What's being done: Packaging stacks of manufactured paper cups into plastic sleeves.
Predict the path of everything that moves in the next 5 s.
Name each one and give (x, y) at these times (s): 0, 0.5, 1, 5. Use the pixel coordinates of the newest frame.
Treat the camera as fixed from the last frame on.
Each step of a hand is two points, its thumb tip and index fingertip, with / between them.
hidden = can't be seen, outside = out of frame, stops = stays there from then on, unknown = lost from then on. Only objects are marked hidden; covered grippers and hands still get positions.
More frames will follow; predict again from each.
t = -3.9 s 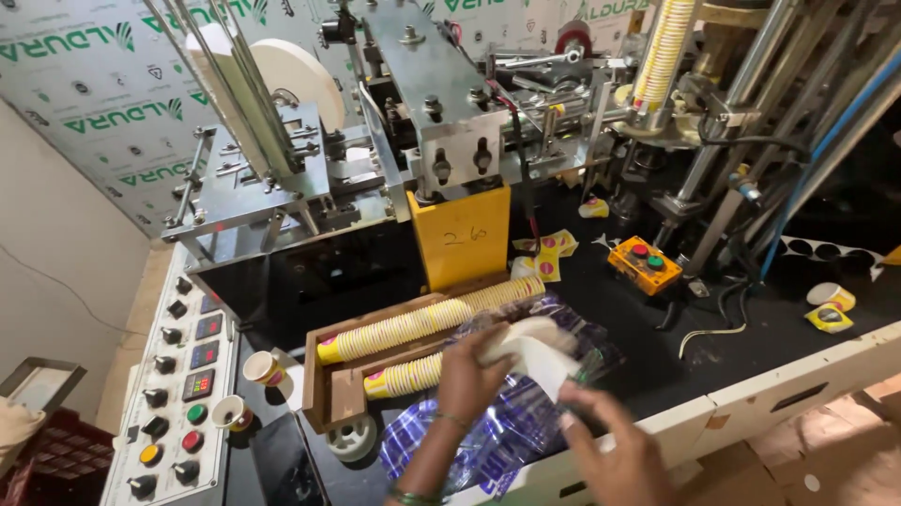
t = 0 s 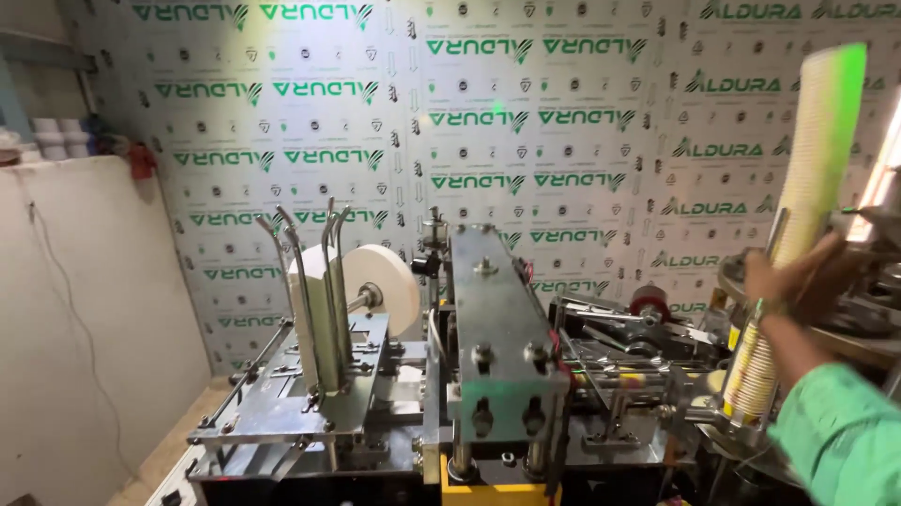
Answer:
long yellow paper cup stack: (814, 183) (786, 418) outside outside
right hand: (757, 252)/(831, 232) (732, 318)/(762, 297) outside outside

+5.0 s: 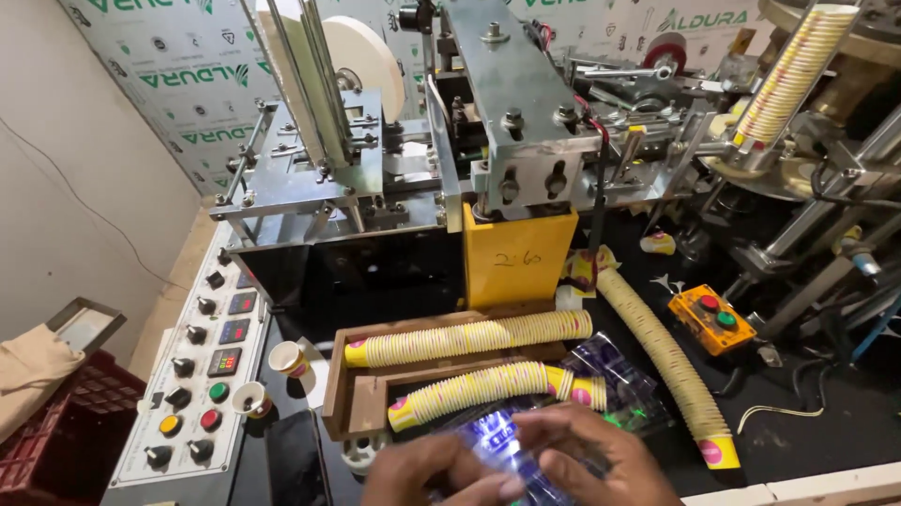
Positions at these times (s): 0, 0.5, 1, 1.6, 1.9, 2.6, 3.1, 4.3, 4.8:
yellow paper cup stack: (429, 343) (429, 343) (429, 343) (429, 343) (429, 343) (429, 343) (429, 343) (418, 327) (423, 326)
short yellow paper cup stack: (552, 327) (552, 327) (552, 327) (552, 327) (552, 327) (552, 327) (552, 327) (536, 314) (551, 317)
clear blue-printed plastic sleeve: (500, 447) (547, 455) (555, 461) (511, 436) (506, 437) (525, 442) (493, 389) (498, 366) (503, 368)
left hand: (508, 483)/(477, 493) (573, 487)/(537, 488) (561, 461)/(559, 450) (514, 410)/(510, 418) (520, 435)/(508, 422) (519, 429)/(511, 431) (433, 450)/(435, 451) (495, 384)/(488, 389) (496, 374)/(497, 363)
right hand: (545, 459)/(522, 430) (574, 471)/(574, 468) (576, 459)/(584, 454) (527, 477)/(534, 471) (528, 449)/(514, 399) (540, 445)/(543, 451) (539, 370)/(542, 366) (503, 338)/(498, 308) (524, 341)/(512, 301)

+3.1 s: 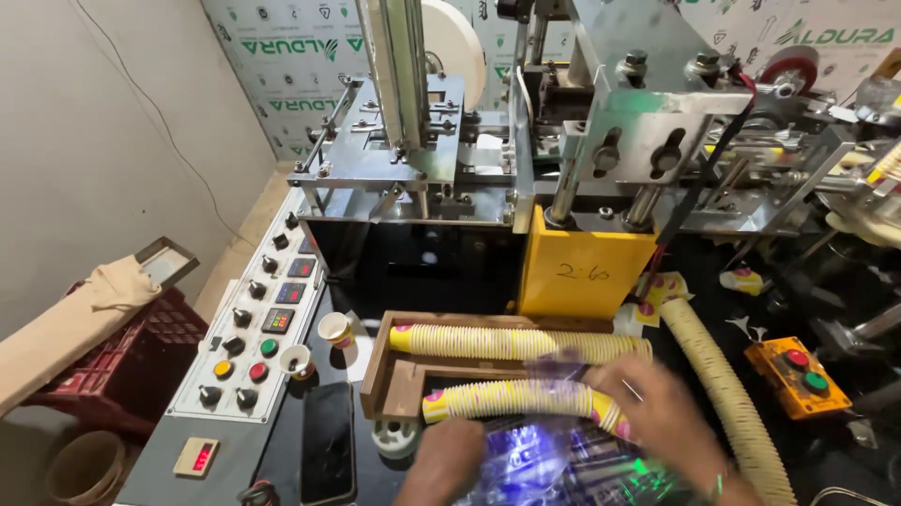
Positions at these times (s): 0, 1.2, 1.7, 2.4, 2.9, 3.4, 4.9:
yellow paper cup stack: (481, 343) (478, 316) (483, 316) (477, 332) (494, 338) (523, 439) (521, 453)
short yellow paper cup stack: (611, 349) (599, 328) (616, 335) (619, 341) stops
clear blue-printed plastic sleeve: (542, 401) (551, 377) (556, 381) (484, 398) (453, 383) (497, 363) (460, 425)
left hand: (470, 448)/(472, 449) (545, 396)/(536, 399) (548, 386)/(549, 375) (397, 357)/(394, 360) (411, 349)/(412, 350) (424, 300)/(445, 293) (425, 342)/(429, 360)
right hand: (597, 392)/(601, 388) (559, 349)/(559, 317) (582, 357)/(575, 313) (555, 343)/(562, 346) (596, 377)/(599, 378) outside outside

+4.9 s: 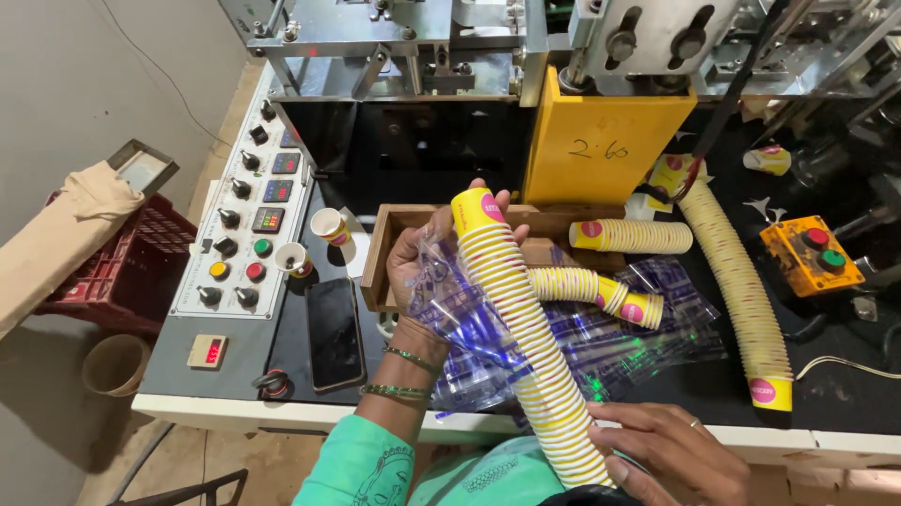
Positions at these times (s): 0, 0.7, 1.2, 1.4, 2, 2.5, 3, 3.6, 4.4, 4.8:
yellow paper cup stack: (527, 335) (524, 332) (523, 332) (526, 332) (528, 329) (528, 324) (537, 321) (545, 318) (678, 278) (599, 281)
clear blue-printed plastic sleeve: (462, 312) (467, 317) (462, 317) (465, 320) (470, 319) (477, 328) (482, 332) (490, 335) (511, 287) (525, 257)
left hand: (424, 228)/(428, 248) (426, 227)/(437, 240) (425, 226)/(436, 247) (428, 223)/(441, 247) (436, 219)/(448, 246) (444, 217)/(454, 245) (450, 219)/(460, 246) (459, 220)/(471, 251) (520, 229)/(526, 230) (543, 173)/(556, 149)
right hand: (610, 454)/(601, 424) (593, 442)/(583, 398) (582, 439)/(572, 385) (576, 426)/(571, 368) (570, 416)/(564, 360) (562, 397)/(564, 337) (563, 374)/(569, 312) (571, 353)/(582, 288) (698, 292)/(711, 201) (619, 292)/(597, 218)

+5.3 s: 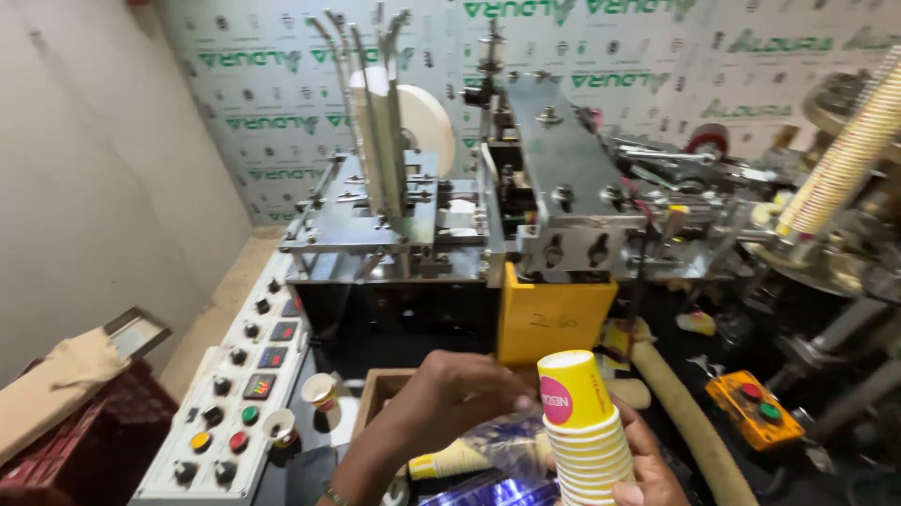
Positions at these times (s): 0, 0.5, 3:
yellow paper cup stack: (588, 443) (535, 456) (612, 497)
clear blue-printed plastic sleeve: (510, 439) (508, 399) (590, 501)
left hand: (516, 405)/(524, 392) (517, 361)/(523, 339) (607, 503)/(613, 486)
right hand: (621, 485)/(594, 397) (576, 481)/(534, 413) outside

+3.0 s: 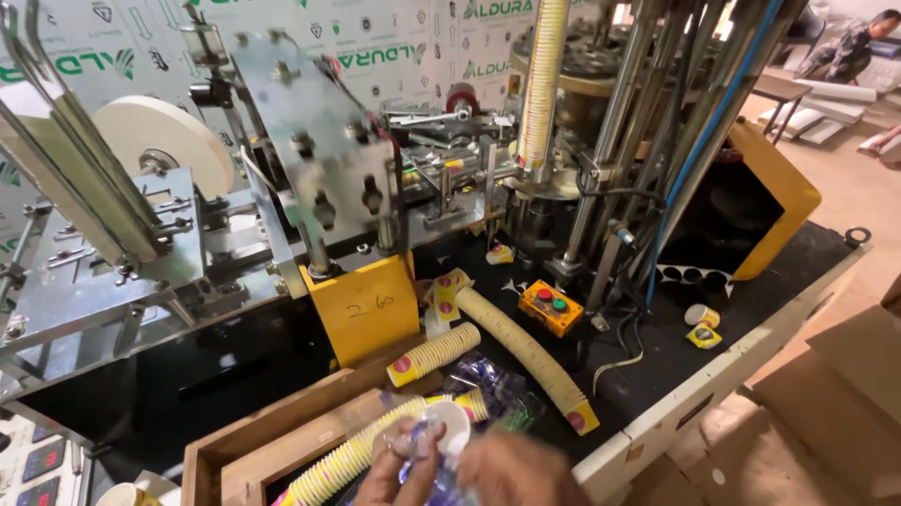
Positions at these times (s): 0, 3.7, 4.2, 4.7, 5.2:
yellow paper cup stack: (542, 82) (546, 45) (496, 153) (448, 256) (401, 356)
right hand: (477, 488)/(478, 496) (519, 138)/(552, 103) unknown

